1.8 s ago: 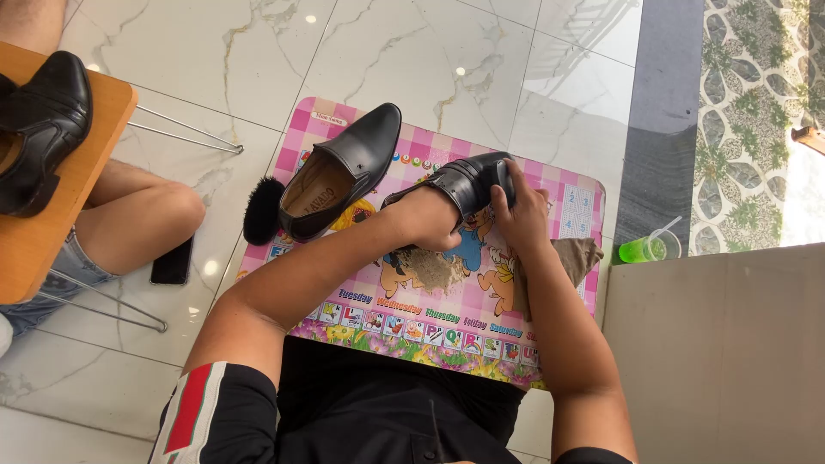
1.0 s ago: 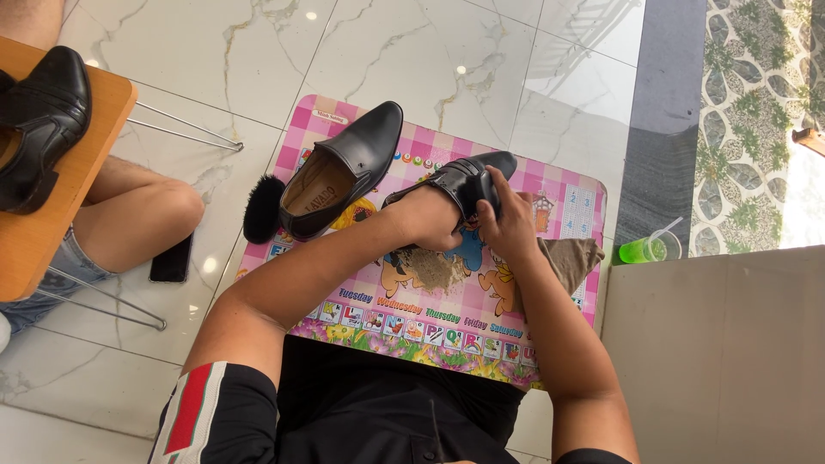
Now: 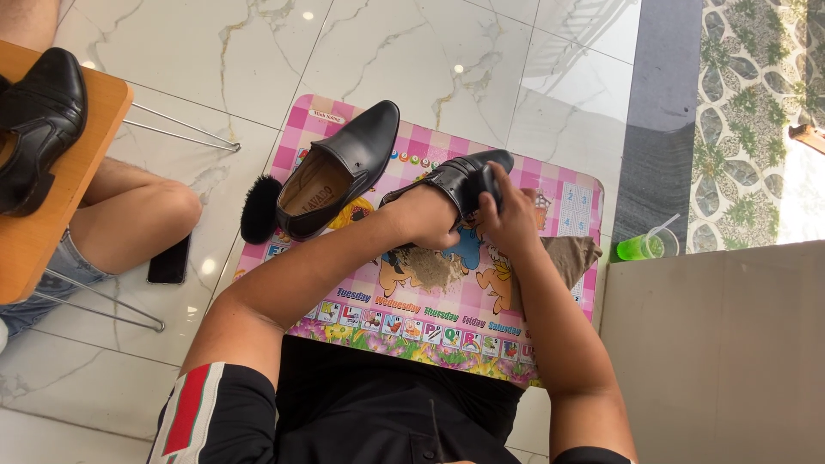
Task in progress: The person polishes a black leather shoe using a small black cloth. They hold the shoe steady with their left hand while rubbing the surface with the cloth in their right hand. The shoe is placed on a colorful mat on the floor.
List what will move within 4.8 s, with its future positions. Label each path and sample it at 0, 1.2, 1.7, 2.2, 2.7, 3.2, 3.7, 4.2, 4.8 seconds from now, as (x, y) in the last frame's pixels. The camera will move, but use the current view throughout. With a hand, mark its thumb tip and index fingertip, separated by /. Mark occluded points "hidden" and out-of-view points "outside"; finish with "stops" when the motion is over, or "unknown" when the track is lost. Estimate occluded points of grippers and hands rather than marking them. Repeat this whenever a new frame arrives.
black shoe brush: (487, 186) (476, 199) (470, 204) (470, 205) (476, 199) (474, 202) (476, 198) (475, 196) (495, 182)
right hand: (480, 198)/(487, 168) (466, 215)/(477, 173) (465, 223)/(474, 179) (466, 223)/(472, 178) (469, 219)/(474, 175) (467, 221)/(471, 176) (468, 217)/(471, 175) (469, 211)/(476, 170) (488, 193)/(498, 158)

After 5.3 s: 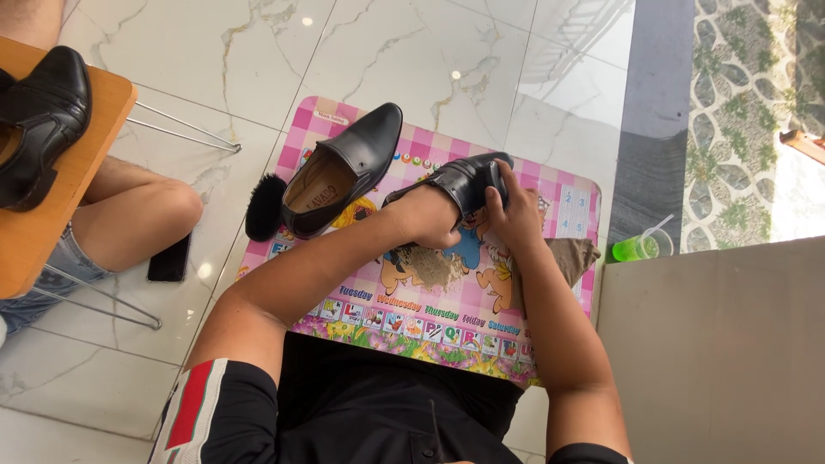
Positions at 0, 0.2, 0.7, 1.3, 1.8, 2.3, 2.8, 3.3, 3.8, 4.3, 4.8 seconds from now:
black shoe brush: (495, 183) (477, 194) (476, 196) (488, 186) (491, 186) (482, 196) (479, 201) (482, 196) (491, 187) (504, 185) (510, 192)
left hand: (457, 227)/(438, 229) (458, 227)/(438, 229) (459, 224)/(438, 229) (456, 227)/(437, 229) (455, 230)/(439, 226) (456, 231)/(438, 228) (459, 226)/(440, 228) (459, 227)/(443, 226) (456, 230)/(442, 221) (472, 233)/(458, 220) (468, 237)/(483, 195)
right hand: (488, 191)/(498, 159) (469, 208)/(479, 171) (466, 212)/(475, 172) (483, 199)/(488, 166) (488, 200)/(493, 166) (476, 212)/(483, 174) (473, 218)/(478, 176) (474, 213)/(480, 174) (484, 199)/(491, 166) (500, 197)/(509, 167) (502, 202)/(518, 173)

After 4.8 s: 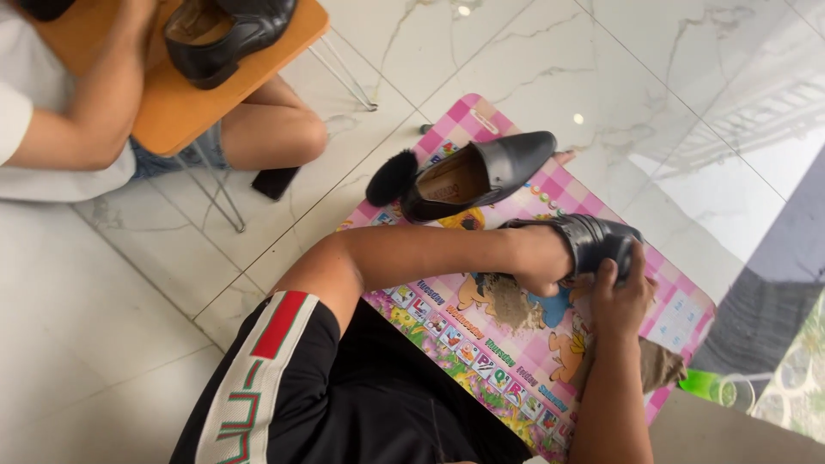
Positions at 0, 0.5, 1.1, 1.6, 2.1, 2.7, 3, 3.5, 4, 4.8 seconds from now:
black shoe brush: (619, 258) (609, 251) (586, 252) (591, 251) (606, 244) (595, 247) (615, 239) (615, 240) (612, 240) (609, 243)
black leather loafer with strap: (583, 244) (578, 230) stops
left hand: (562, 287)/(594, 251) (552, 276)/(535, 266) (550, 271)/(528, 266) stops
right hand: (606, 264)/(636, 242) (595, 261)/(619, 229) (570, 265)/(593, 225) (575, 265)/(598, 226) (597, 254)/(615, 222) (580, 261)/(604, 223) (607, 245)/(626, 220) (608, 242)/(630, 217) (603, 245)/(628, 219) (595, 249)/(622, 220)

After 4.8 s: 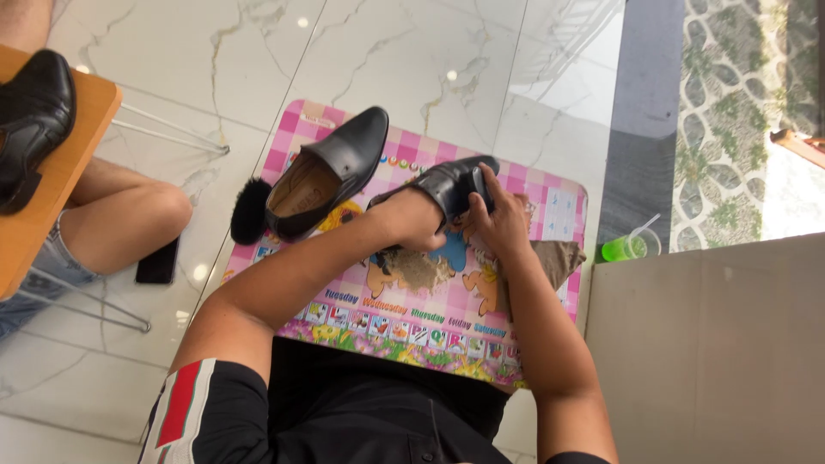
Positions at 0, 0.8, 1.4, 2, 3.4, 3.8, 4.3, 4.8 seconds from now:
black shoe brush: (480, 188) (474, 192) (479, 189) (461, 205) (477, 190) (477, 195) (480, 191) (487, 187)
right hand: (470, 198)/(482, 164) (465, 206)/(473, 172) (469, 198)/(482, 163) (452, 222)/(463, 182) (468, 204)/(479, 168) (471, 208)/(483, 171) (474, 205)/(482, 170) (477, 195)/(489, 163)

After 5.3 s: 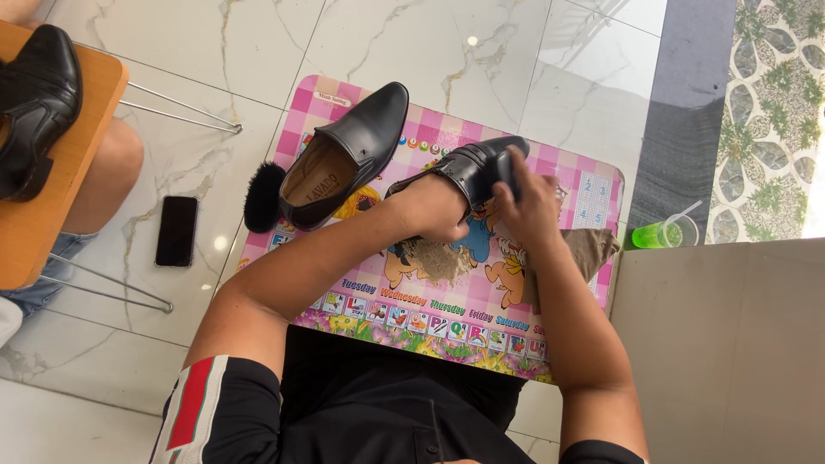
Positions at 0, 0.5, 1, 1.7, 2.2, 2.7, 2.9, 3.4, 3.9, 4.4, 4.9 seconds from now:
black shoe brush: (505, 174) (492, 178) (482, 190) (510, 170) (507, 173) (503, 174) (477, 198) stops
right hand: (496, 185)/(510, 150) (481, 193)/(502, 150) (474, 207)/(487, 163) (498, 183)/(514, 145) (497, 185)/(514, 148) (493, 184)/(508, 148) (472, 219)/(483, 168) (472, 220)/(482, 171) (469, 217)/(483, 167) (477, 217)/(485, 169) (478, 217)/(486, 167)

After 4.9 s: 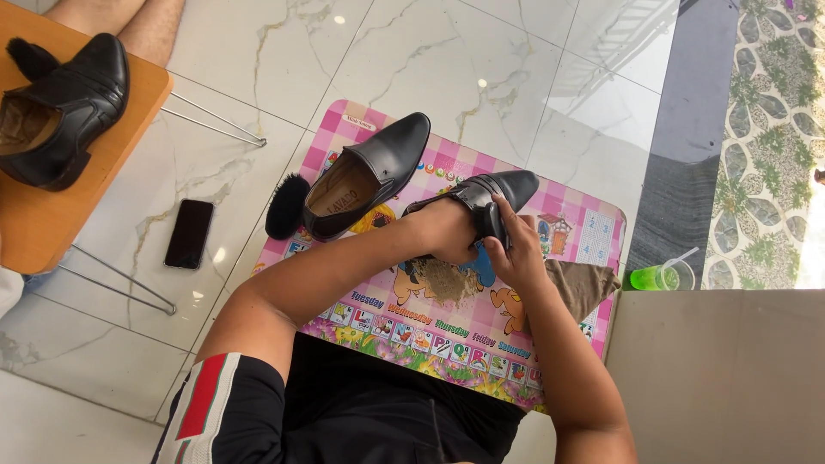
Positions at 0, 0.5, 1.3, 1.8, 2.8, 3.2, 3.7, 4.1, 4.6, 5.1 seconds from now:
black shoe brush: (491, 224) (490, 223) (500, 214) (497, 220) (498, 219) (511, 208) (505, 210) (512, 206) (515, 203) (508, 209)
right hand: (488, 243)/(498, 197) (487, 243)/(495, 199) (495, 231)/(508, 191) (490, 237)/(504, 195) (492, 234)/(506, 193) (502, 220)/(516, 186) (496, 225)/(513, 189) (504, 221)/(518, 181) (504, 216)/(521, 180) (503, 220)/(516, 187)

